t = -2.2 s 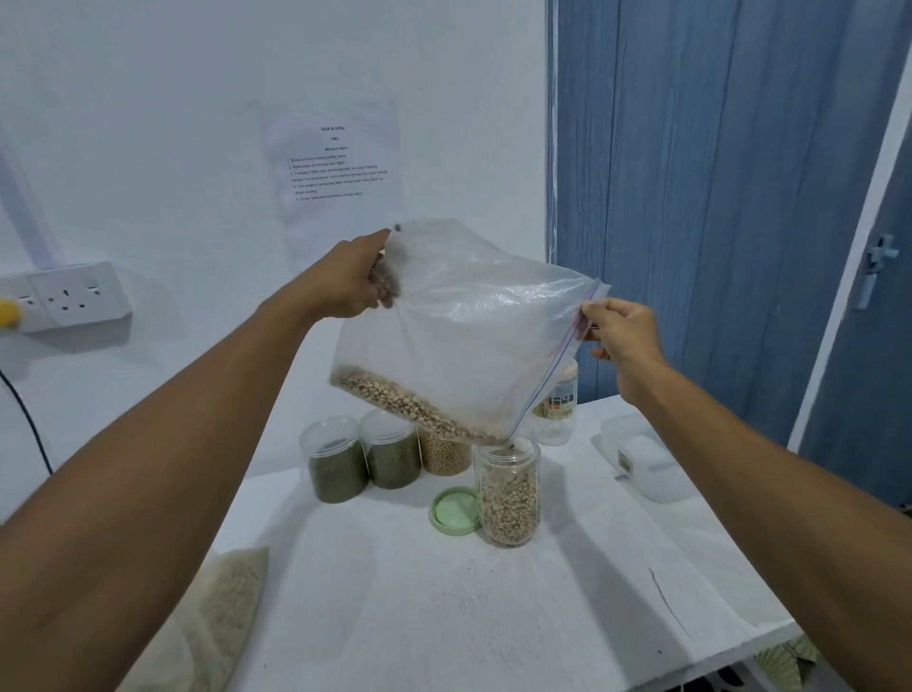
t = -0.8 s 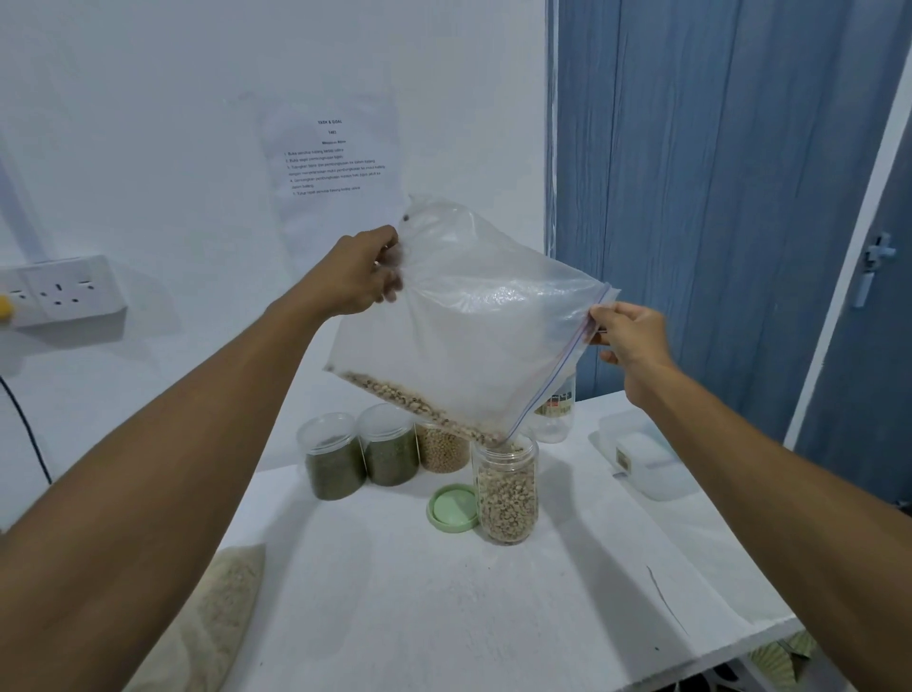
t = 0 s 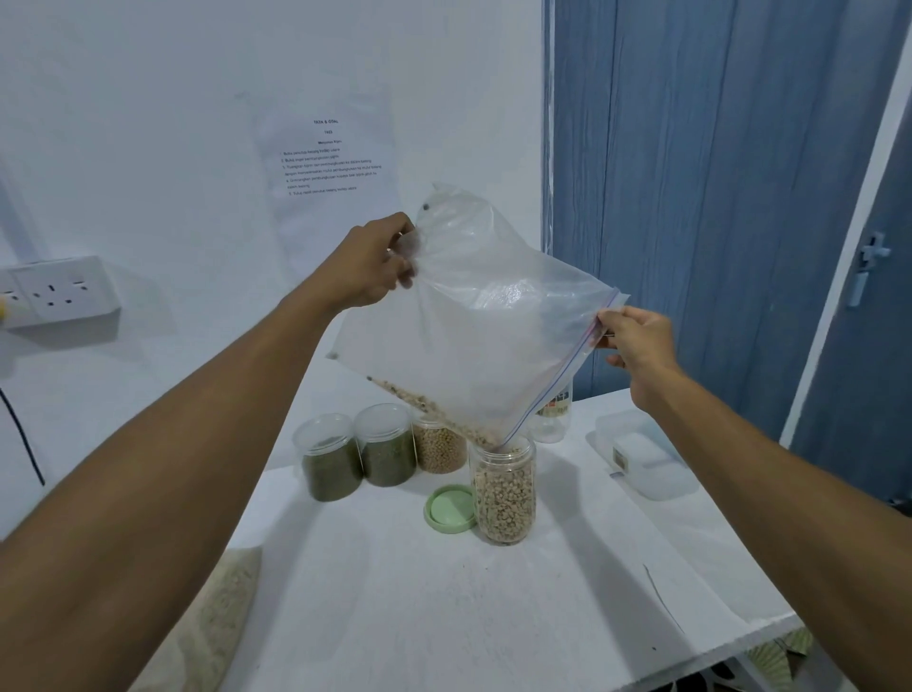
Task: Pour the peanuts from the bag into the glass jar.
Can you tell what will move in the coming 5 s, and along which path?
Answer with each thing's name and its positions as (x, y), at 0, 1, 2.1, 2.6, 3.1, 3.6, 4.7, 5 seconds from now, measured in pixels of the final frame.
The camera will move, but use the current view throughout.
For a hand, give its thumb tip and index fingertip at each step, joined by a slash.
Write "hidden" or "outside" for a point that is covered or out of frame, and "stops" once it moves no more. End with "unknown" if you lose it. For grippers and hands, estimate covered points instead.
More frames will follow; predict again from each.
clear zip bag: (473, 325) (478, 314) (481, 316) (481, 321) (478, 325) (465, 325) (371, 394) (363, 448)
left hand: (390, 262)/(410, 257) (395, 249)/(414, 241) (399, 253)/(414, 243) (401, 254)/(419, 238) (391, 262)/(409, 247) (373, 275)/(386, 260) (247, 359)/(252, 362) (249, 364)/(254, 345)
right hand: (601, 308)/(593, 313) (609, 304)/(602, 309) (609, 304)/(601, 308) (603, 304)/(595, 307) (604, 303)/(595, 307) (589, 298)/(580, 305) (440, 352)/(439, 347) (385, 352)/(390, 361)

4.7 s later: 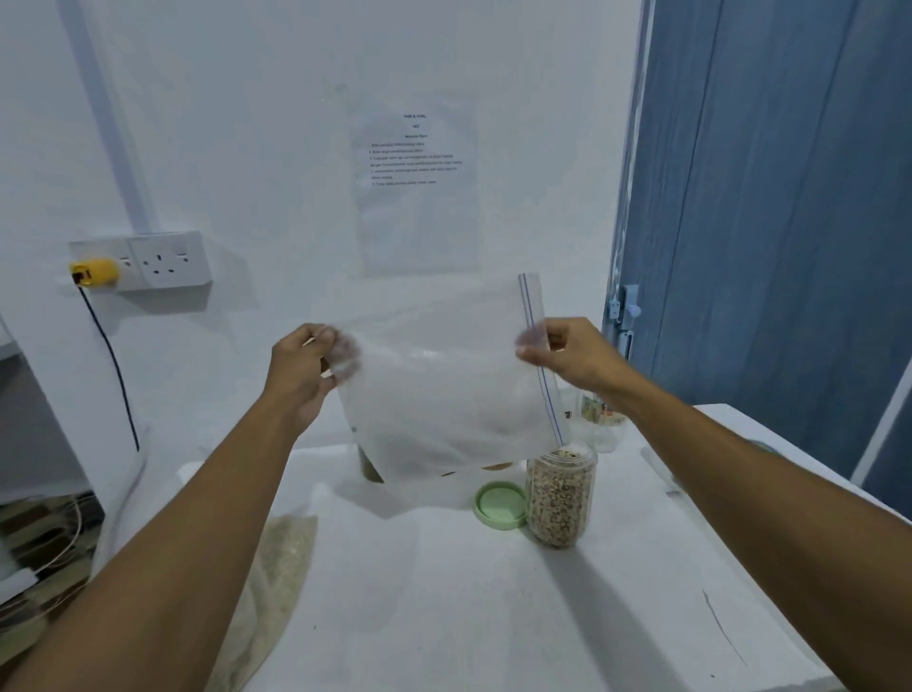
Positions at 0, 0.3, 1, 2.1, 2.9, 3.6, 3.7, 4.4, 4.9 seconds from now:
clear zip bag: (445, 382) (435, 434) (447, 528) (441, 531) (440, 536) (438, 537) stops
left hand: (332, 338)/(338, 341) (337, 342)/(342, 324) (379, 440)/(378, 433) (394, 436)/(391, 452) (405, 453)/(394, 456) (411, 433)/(407, 450) (408, 436)/(403, 451) (445, 443)/(438, 452) (410, 450)/(408, 458)
right hand: (517, 348)/(515, 343) (464, 343)/(468, 352) (468, 436)/(479, 444) (477, 432)/(487, 439) (474, 438)/(480, 438) (476, 433)/(480, 436) (476, 433)/(481, 438) (473, 438)/(479, 442) (467, 445)/(476, 447)

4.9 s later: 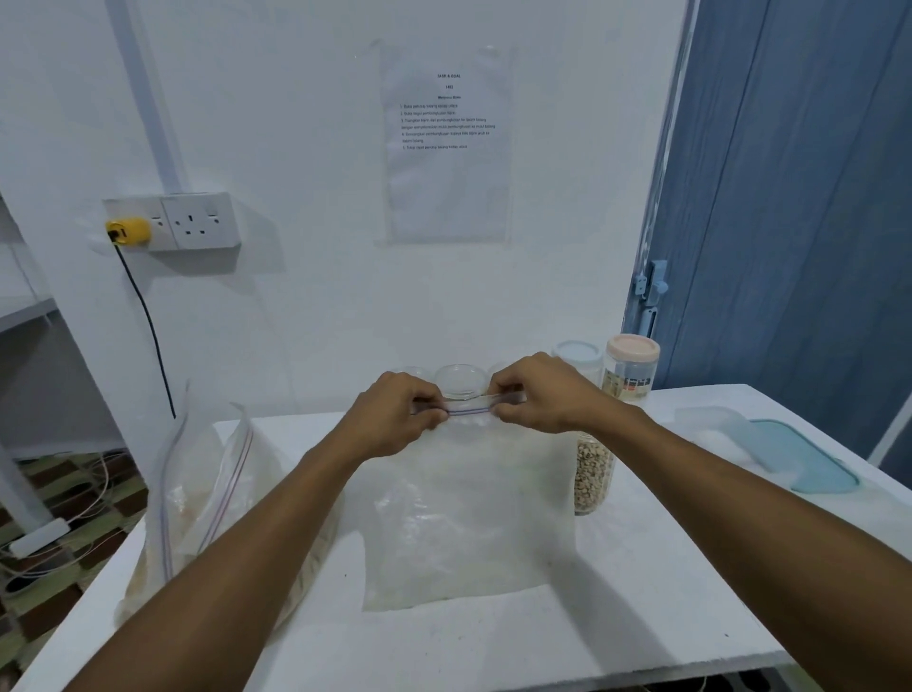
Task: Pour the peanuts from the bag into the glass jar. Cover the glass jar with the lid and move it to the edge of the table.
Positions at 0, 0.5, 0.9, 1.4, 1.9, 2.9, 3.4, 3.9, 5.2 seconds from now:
clear zip bag: (467, 502) (463, 503) (471, 502) (469, 496) (474, 505) (592, 541) (770, 544) (853, 612) (854, 600)
left hand: (442, 413)/(440, 420) (408, 411)/(414, 417) (374, 420)/(382, 415) (362, 414)/(366, 401) (382, 440)/(369, 411) (500, 440)/(493, 436) (685, 465)/(678, 454) (737, 530)/(720, 500) (860, 567)/(770, 514)
right hand: (498, 409)/(508, 412) (505, 408)/(511, 410) (543, 398)/(535, 392) (561, 397)/(560, 379) (558, 397)/(562, 375) (693, 471)/(705, 453) (883, 543)/(863, 504) (899, 537)/(888, 522) (856, 543)/(821, 517)

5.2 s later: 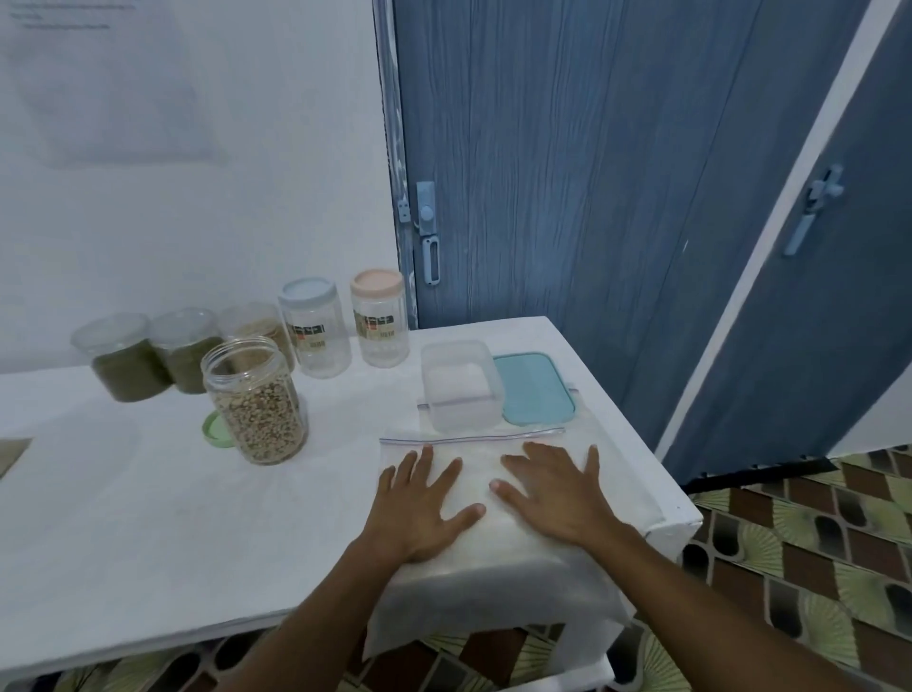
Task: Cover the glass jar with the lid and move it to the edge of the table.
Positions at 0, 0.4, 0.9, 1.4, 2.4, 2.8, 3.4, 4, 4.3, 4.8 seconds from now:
clear zip bag: (499, 531) (497, 529) (505, 512) (497, 510) (507, 493) (500, 505) (520, 482) (528, 469) (529, 481) (524, 477)
teal rectangular lid: (533, 388) (533, 388) (533, 388) (533, 388) (526, 374) (532, 403) (534, 375) (541, 371) (540, 383) (538, 387)
left hand: (477, 504)/(456, 452) (461, 482)/(447, 449) (467, 447)/(459, 419) (419, 391)/(416, 388) (424, 401)/(431, 409) (426, 399)/(425, 416) (421, 395)/(423, 409) (433, 391)/(437, 403) (438, 406)/(438, 420) (489, 456)/(434, 408)
right hand: (494, 479)/(506, 452) (496, 391)/(510, 399) (509, 369)/(511, 387) (500, 388)/(505, 409) (566, 381)/(568, 388) (563, 423)/(573, 426) (561, 379)/(566, 374) (577, 384)/(570, 383) (580, 394)/(577, 398) (545, 436)/(542, 405)

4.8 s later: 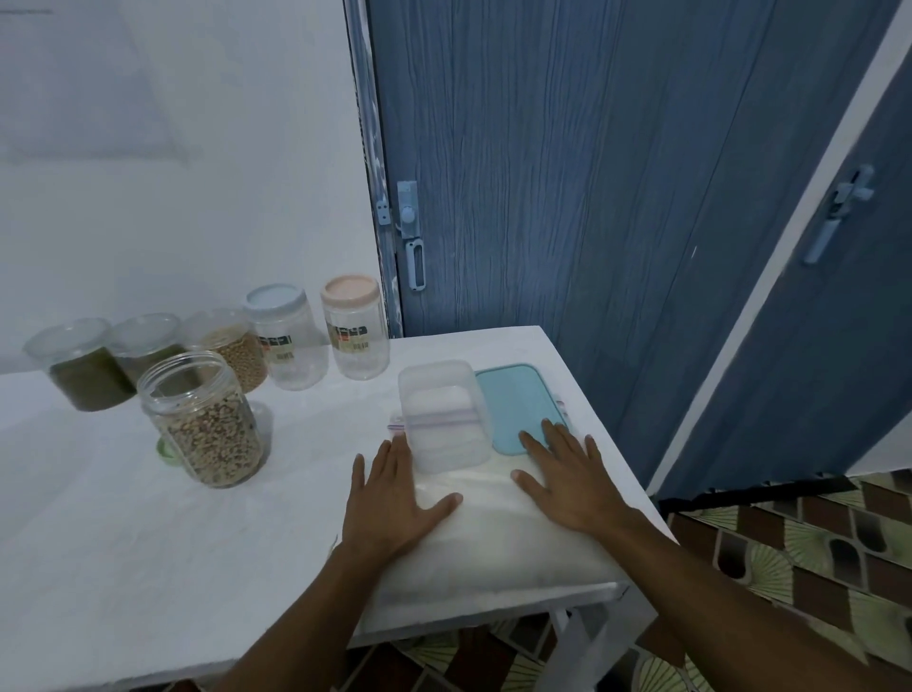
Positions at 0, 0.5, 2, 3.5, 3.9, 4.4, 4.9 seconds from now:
clear zip bag: (492, 517) (479, 519) (545, 513) stops
glass jar of peanuts: (202, 421) (202, 421) (197, 425) (169, 441) (167, 441) (163, 440) (158, 438)
green round lid: (167, 448) (167, 448) (167, 448) (178, 373) (184, 375) (169, 374) (167, 372)
left hand: (456, 488)/(404, 430) (453, 508)/(405, 448) (143, 502)/(139, 468) (199, 394)/(210, 341) (204, 393)/(219, 354) (203, 411)/(189, 348) (202, 394)/(174, 342)
right hand: (519, 470)/(524, 429) (498, 499)/(508, 442) (204, 477)/(243, 425) (176, 440)/(219, 376) (175, 440)/(219, 380) (168, 443)/(218, 383) (159, 436)/(215, 383)

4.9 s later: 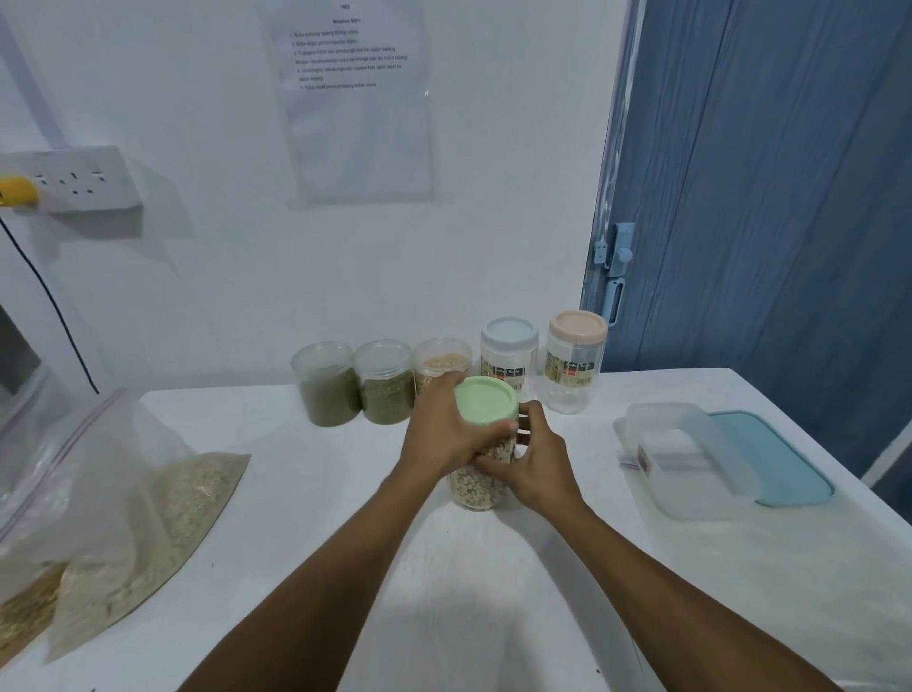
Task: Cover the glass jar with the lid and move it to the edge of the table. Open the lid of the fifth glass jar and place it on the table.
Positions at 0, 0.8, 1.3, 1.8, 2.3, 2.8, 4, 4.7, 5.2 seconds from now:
glass jar of peanuts: (480, 462) (439, 406) (426, 385) (412, 365) (401, 355) (414, 352) stops
green round lid: (486, 399) (467, 376) (456, 362) (437, 343) (427, 331) stops
empty labelled glass jar: (509, 364) (509, 364) (509, 364) (509, 364) (509, 364) (509, 364) (477, 436) (466, 446) (462, 448)
pale blue round lid: (509, 332) (509, 332) (509, 332) (509, 332) (509, 332) (509, 332) (488, 387) (472, 393) (476, 392)
short jar of green beans: (326, 384) (322, 380) (300, 377) (257, 383) stops
short jar of green beans: (385, 381) (372, 368) (354, 371) (323, 374) (317, 386) stops
short jar of yellow beans: (442, 365) (437, 372) (416, 379) (387, 378) (372, 376) stops
left hand: (518, 423)/(466, 371) (431, 385)/(435, 354) (412, 377)/(414, 368) (375, 374)/(381, 367) (365, 381)/(367, 366) (421, 393)/(423, 372) (505, 398)/(478, 362) (482, 399)/(478, 347) (493, 413)/(469, 362)
right hand: (466, 460)/(504, 412) (450, 432)/(494, 385) (442, 415)/(482, 372) (423, 387)/(466, 348) (416, 376)/(459, 341) (502, 401)/(536, 380) (464, 447)/(501, 395) (454, 458)/(491, 406) (451, 463)/(488, 410)

